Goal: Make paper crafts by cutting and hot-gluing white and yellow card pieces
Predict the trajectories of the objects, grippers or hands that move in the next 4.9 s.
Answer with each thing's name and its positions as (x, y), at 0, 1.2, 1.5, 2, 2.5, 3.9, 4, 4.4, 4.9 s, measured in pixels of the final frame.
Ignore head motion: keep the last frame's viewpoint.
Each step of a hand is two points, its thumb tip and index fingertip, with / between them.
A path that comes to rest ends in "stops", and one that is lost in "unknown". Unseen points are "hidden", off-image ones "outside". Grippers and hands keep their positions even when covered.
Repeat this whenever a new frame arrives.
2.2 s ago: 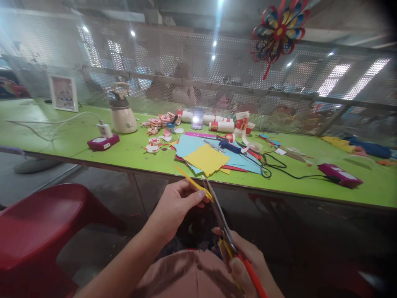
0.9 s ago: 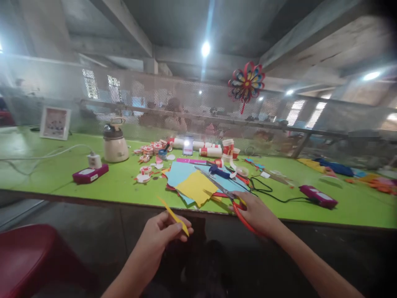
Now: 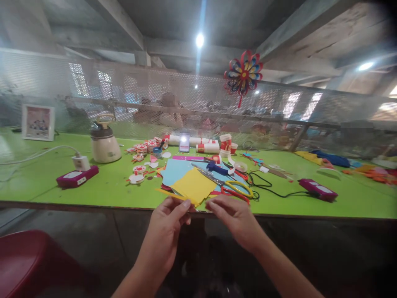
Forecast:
narrow pointed yellow card strip: (176, 196) (201, 220) (211, 224) (217, 225) (214, 225) (216, 229) (216, 235) (207, 263) (207, 280)
left hand: (192, 200)/(190, 203) (181, 219)/(191, 216) (200, 233)/(207, 225) (210, 238)/(215, 232) (207, 238)/(212, 232) (214, 244)/(213, 245) (216, 251)/(216, 247) (220, 247)/(213, 254) (224, 252)/(215, 261)
right hand: (212, 203)/(207, 206) (217, 217)/(221, 233) (221, 221)/(226, 240) (224, 227)/(217, 218) (216, 222)/(212, 224) (212, 230)/(215, 239) (213, 232)/(216, 240) (221, 230)/(217, 246) (218, 242)/(217, 248)

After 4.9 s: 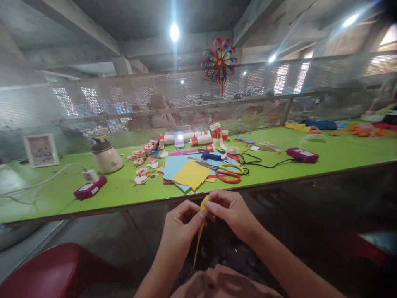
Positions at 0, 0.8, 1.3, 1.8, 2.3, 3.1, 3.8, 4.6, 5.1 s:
narrow pointed yellow card strip: (200, 230) (204, 222) (204, 227) (200, 229) (189, 226) (186, 156) (179, 162) (186, 172) (178, 174)
left hand: (210, 210)/(206, 219) (209, 240)/(201, 247) (193, 219)/(198, 229) (204, 210)/(202, 221) (195, 204)/(196, 214) (189, 146)/(188, 153) (176, 151)/(173, 154) (184, 163)/(184, 160) (177, 166)/(179, 161)
right hand: (205, 205)/(207, 210) (208, 195)/(208, 198) (206, 197)/(208, 201) (211, 199)/(209, 209) (187, 199)/(192, 207) (185, 146)/(190, 150) (175, 152)/(181, 158) (188, 165)/(188, 168) (185, 171)/(182, 168)

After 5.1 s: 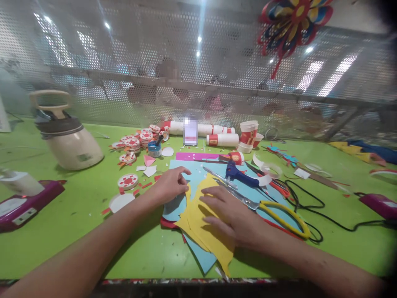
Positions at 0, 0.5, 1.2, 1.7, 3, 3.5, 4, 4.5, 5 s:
narrow pointed yellow card strip: (188, 203) (188, 200) (187, 198) (186, 198) (195, 186) (194, 189) (193, 192) (192, 194) (191, 202)
yellow card sheet: (208, 223) (208, 223) (208, 223) (210, 217) (211, 215) (210, 221) (213, 222) (250, 204) outside
left hand: (188, 189)/(192, 177) (185, 186)/(194, 174) (187, 191)/(186, 200) (186, 193)/(188, 196) (192, 192)/(202, 186) (188, 187)/(191, 190) (183, 187)/(187, 191) (187, 191)/(188, 195) (185, 204)/(199, 193)
right hand: (207, 218)/(200, 204) (212, 211)/(209, 212) (239, 204)/(227, 197) (234, 236)/(220, 227) (240, 230)/(221, 224) (243, 245)/(226, 242) (227, 249)/(210, 238) (260, 212)/(251, 207) outside

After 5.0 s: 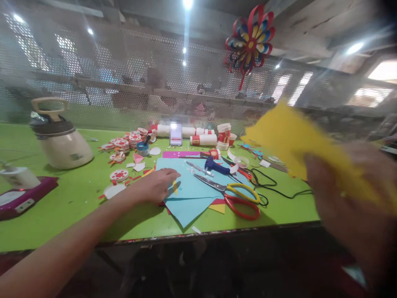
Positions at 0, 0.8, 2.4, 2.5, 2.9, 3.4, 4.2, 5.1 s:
narrow pointed yellow card strip: (175, 187) (175, 177) (175, 177) (175, 177) (175, 177) (175, 177) (175, 177) (182, 189)
yellow card sheet: (304, 149) (240, 221) (167, 190) (163, 198) (174, 219) stops
left hand: (169, 186)/(181, 178) (171, 208)/(185, 196) unknown
right hand: (292, 175)/(292, 162) (262, 252)/(231, 230) (167, 201)/(168, 201) (166, 213)/(170, 207) (204, 234)/(196, 228) (234, 197)/(228, 188) (240, 196)/(235, 190) (188, 191)/(181, 189)

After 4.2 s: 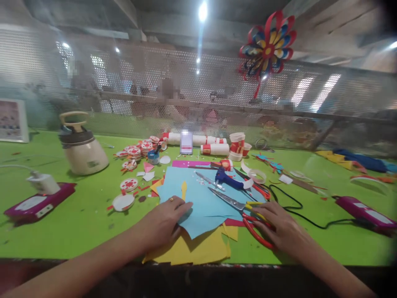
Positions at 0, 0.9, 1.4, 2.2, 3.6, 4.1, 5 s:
narrow pointed yellow card strip: (184, 191) (190, 206) stops
left hand: (179, 223)/(193, 209) (183, 211)/(189, 215) (184, 211)/(195, 208) (181, 211)/(193, 208) (178, 212)/(193, 202) (179, 211)/(193, 203) (183, 218)/(189, 206)
right hand: (256, 220)/(250, 212) (196, 209)/(188, 206) (197, 208)/(194, 204) (198, 203)/(189, 195) (197, 206)/(191, 203) (196, 202)/(191, 202) unknown

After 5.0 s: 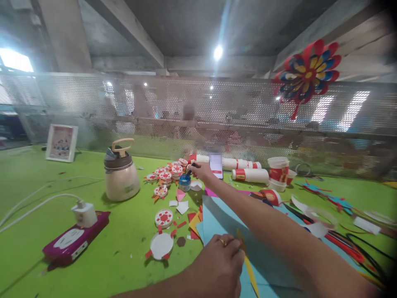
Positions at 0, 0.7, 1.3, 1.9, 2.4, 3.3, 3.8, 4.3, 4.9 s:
black marker with blue painted tip: hidden (191, 168) (195, 169) (198, 166) (209, 167) (239, 170) (285, 204) (287, 219) (287, 217)
left hand: (240, 282)/(245, 262) (242, 279)/(248, 259) (243, 278)/(249, 260) (241, 276)/(249, 258) (241, 276)/(249, 258) (241, 276)/(251, 259) (237, 274)/(252, 258) (235, 270)/(253, 254) (232, 265)/(255, 253)

